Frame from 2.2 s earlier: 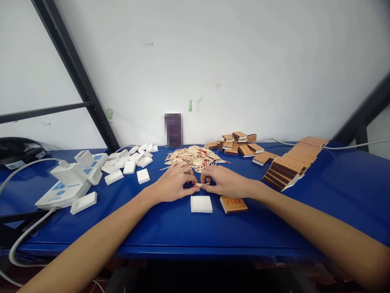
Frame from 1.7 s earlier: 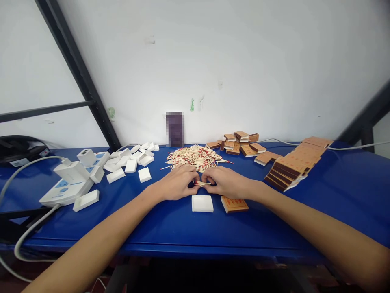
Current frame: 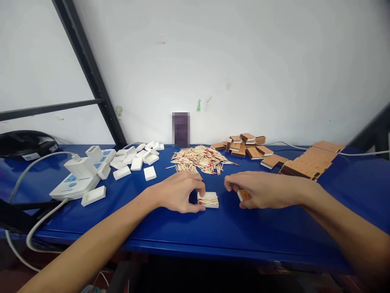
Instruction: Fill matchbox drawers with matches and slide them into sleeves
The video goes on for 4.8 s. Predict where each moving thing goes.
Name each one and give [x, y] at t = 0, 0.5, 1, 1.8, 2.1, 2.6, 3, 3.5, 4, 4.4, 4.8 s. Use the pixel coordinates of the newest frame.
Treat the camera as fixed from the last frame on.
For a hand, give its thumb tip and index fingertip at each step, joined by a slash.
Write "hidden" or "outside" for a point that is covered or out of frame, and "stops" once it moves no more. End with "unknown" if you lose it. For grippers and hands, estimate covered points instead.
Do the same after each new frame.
white matchbox drawer: [208, 199] [205, 194] stops
orange-brown matchbox sleeve: [245, 195] [260, 185] stops
small bunch of red-tipped matches: [207, 203] [205, 196] stops
left hand: [205, 210]/[200, 199] [203, 202]/[193, 197] [204, 200]/[198, 194] [192, 175]/[192, 178] [190, 176]/[193, 176] [194, 177]/[198, 176] [194, 180]/[201, 178] [194, 182]/[206, 184] [195, 183]/[207, 184] [197, 183]/[208, 184] [194, 182]/[202, 187]
right hand: [243, 205]/[231, 195] [212, 192]/[206, 194] [211, 188]/[203, 191] [212, 179]/[205, 180] [209, 178]/[194, 177] [207, 179]/[199, 183] [208, 180]/[202, 185] [211, 179]/[202, 180] [213, 180]/[209, 182] [209, 179]/[206, 181] [211, 178]/[206, 179]

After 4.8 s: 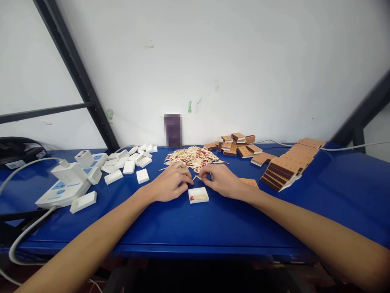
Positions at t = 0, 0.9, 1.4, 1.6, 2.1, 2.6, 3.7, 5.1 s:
left hand: [187, 183]/[195, 188] [183, 184]/[194, 185] [185, 183]/[198, 179] [186, 185]/[200, 178] [189, 189]/[203, 175] [187, 187]/[199, 178] [185, 187]/[202, 174] [186, 180]/[191, 183]

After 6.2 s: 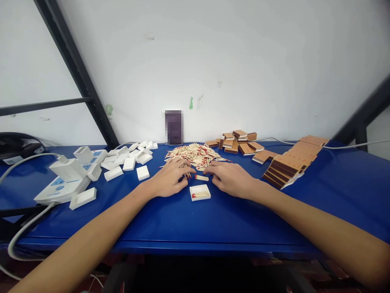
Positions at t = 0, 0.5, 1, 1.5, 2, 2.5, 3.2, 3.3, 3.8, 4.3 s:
white matchbox drawer: [200, 192] [200, 192] [195, 199] stops
small bunch of red-tipped matches: [200, 195] [200, 195] [194, 201] stops
bunch of red-tipped matches: [202, 178] [199, 180] [196, 187] stops
left hand: [187, 178]/[196, 175] [186, 174]/[195, 173] [182, 170]/[188, 169] [181, 171]/[187, 172] [179, 167]/[183, 169] [180, 167]/[185, 168] [177, 164]/[178, 169] [178, 164]/[175, 171] [186, 168]/[181, 177] [183, 163]/[177, 172]
right hand: [213, 176]/[204, 176] [203, 180]/[201, 181] [200, 187]/[196, 187] [203, 178]/[195, 175] [195, 174]/[186, 177] [196, 177]/[193, 179] [195, 177]/[199, 178] [195, 175]/[198, 178] [202, 170]/[192, 171] [201, 171]/[193, 173]

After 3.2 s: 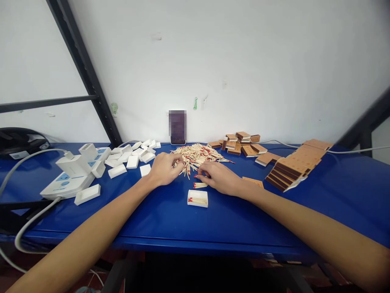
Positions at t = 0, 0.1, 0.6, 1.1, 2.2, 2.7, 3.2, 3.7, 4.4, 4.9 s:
left hand: [180, 163]/[181, 168] [181, 164]/[178, 171] [189, 167]/[184, 176] [186, 162]/[180, 172] [189, 176]/[196, 176] [189, 179]/[198, 180] [189, 178]/[196, 180] [189, 176]/[194, 180] [188, 178]/[200, 180] [185, 170]/[193, 174]
right hand: [198, 176]/[201, 178] [198, 175]/[201, 178] [204, 170]/[195, 170] [204, 171]/[196, 173] [202, 171]/[195, 174] [201, 172]/[195, 175] [201, 173]/[194, 174] [199, 176]/[198, 178] [204, 170]/[196, 172] [198, 174]/[194, 176]

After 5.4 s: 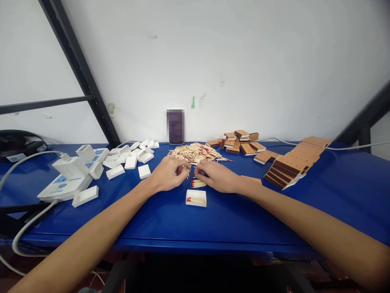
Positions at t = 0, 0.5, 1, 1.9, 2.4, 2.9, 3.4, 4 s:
bunch of red-tipped matches: [199, 184] [199, 184] [198, 180] [197, 179] [197, 179] [195, 179] [196, 178] [196, 193]
left hand: [185, 170]/[190, 173] [193, 179]/[194, 180] [191, 169]/[188, 176] [194, 181]/[193, 181] [191, 181]/[189, 180] [188, 183]/[187, 183] [188, 180]/[186, 180] [187, 191]/[187, 188]
right hand: [197, 174]/[198, 178] [201, 184]/[200, 178] [199, 180]/[199, 181] [198, 179]/[197, 182] [200, 181]/[197, 184] [201, 183]/[197, 183] [201, 181]/[196, 181] [200, 197]/[197, 197]

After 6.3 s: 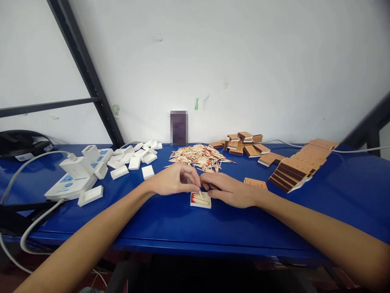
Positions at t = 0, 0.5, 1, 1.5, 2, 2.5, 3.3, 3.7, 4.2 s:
a few red-tipped matches: hidden hidden hidden hidden hidden hidden [206, 171] [206, 174] [202, 180]
left hand: [202, 190]/[200, 189] [203, 196]/[202, 196] [185, 168]/[188, 169] [187, 171]/[192, 170] [192, 174]/[197, 170] [195, 177]/[202, 169] [197, 181]/[203, 174] [198, 182]/[205, 174] [197, 183]/[205, 180]
right hand: [207, 192]/[210, 192] [202, 181]/[201, 183] [204, 190]/[205, 193] [212, 174]/[209, 173] [216, 173]/[212, 170] [214, 173]/[210, 169] [211, 171]/[213, 172] [209, 174]/[214, 176] [211, 180]/[208, 181]

